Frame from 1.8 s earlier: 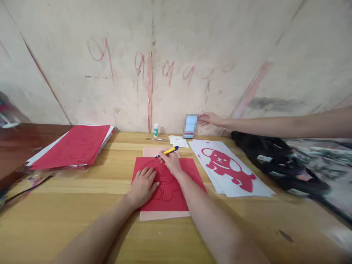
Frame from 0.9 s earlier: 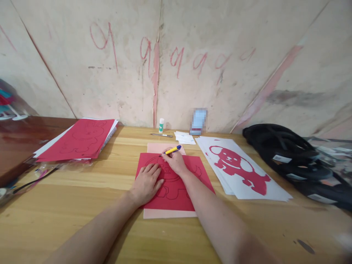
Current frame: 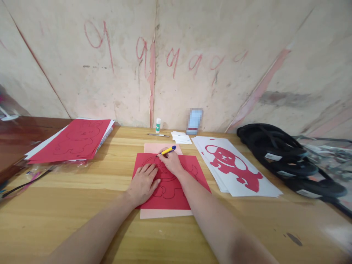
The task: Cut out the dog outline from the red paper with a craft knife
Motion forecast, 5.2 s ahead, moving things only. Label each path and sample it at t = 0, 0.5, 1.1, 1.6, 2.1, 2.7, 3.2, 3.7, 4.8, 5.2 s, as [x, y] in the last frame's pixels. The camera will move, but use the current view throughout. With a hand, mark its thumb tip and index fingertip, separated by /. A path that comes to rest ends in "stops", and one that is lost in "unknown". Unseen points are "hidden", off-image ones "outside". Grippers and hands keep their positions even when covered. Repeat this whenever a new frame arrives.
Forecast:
yellow and blue craft knife: [167, 151] [167, 151] [167, 151] [167, 151] [169, 150] [167, 151] [167, 151] [168, 151] [176, 148] [174, 149]
right hand: [159, 155]/[159, 155] [159, 155]/[160, 155] [160, 155]/[160, 155] [159, 155]/[160, 155] [160, 154]/[161, 154] [159, 155]/[159, 155] [159, 154]/[160, 155] [159, 154]/[160, 155] [167, 148]/[169, 148] [166, 150]/[167, 151]

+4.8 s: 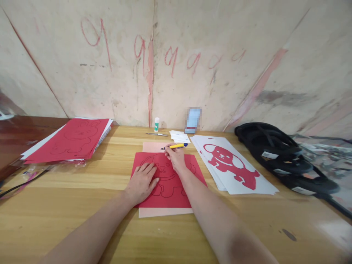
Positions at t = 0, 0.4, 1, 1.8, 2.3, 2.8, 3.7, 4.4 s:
right hand: [166, 147]/[167, 147] [164, 149]/[165, 150] [164, 150]/[164, 152] [164, 151]/[164, 152] [163, 152]/[163, 152] stops

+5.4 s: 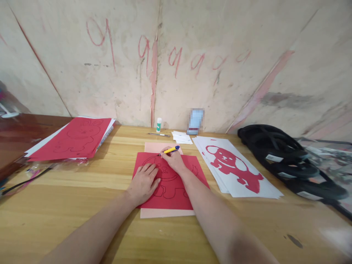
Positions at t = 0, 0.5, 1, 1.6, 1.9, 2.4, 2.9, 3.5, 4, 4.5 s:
yellow and blue craft knife: [169, 150] [169, 150] [176, 147] [188, 138] [195, 139] [179, 145] [179, 147] stops
left hand: [159, 178]/[160, 170] [159, 178]/[160, 170] [159, 178]/[160, 170] [158, 177]/[160, 171] [159, 175]/[159, 172] [164, 171]/[166, 165] [163, 172]/[166, 166] [163, 172]/[165, 166] [162, 171]/[165, 166] [160, 168]/[160, 165]
right hand: [162, 153]/[161, 154] [161, 154]/[161, 154] [168, 147]/[168, 148] [178, 137]/[179, 136] [185, 139]/[185, 141] [170, 146]/[171, 146] [170, 150]/[171, 151] stops

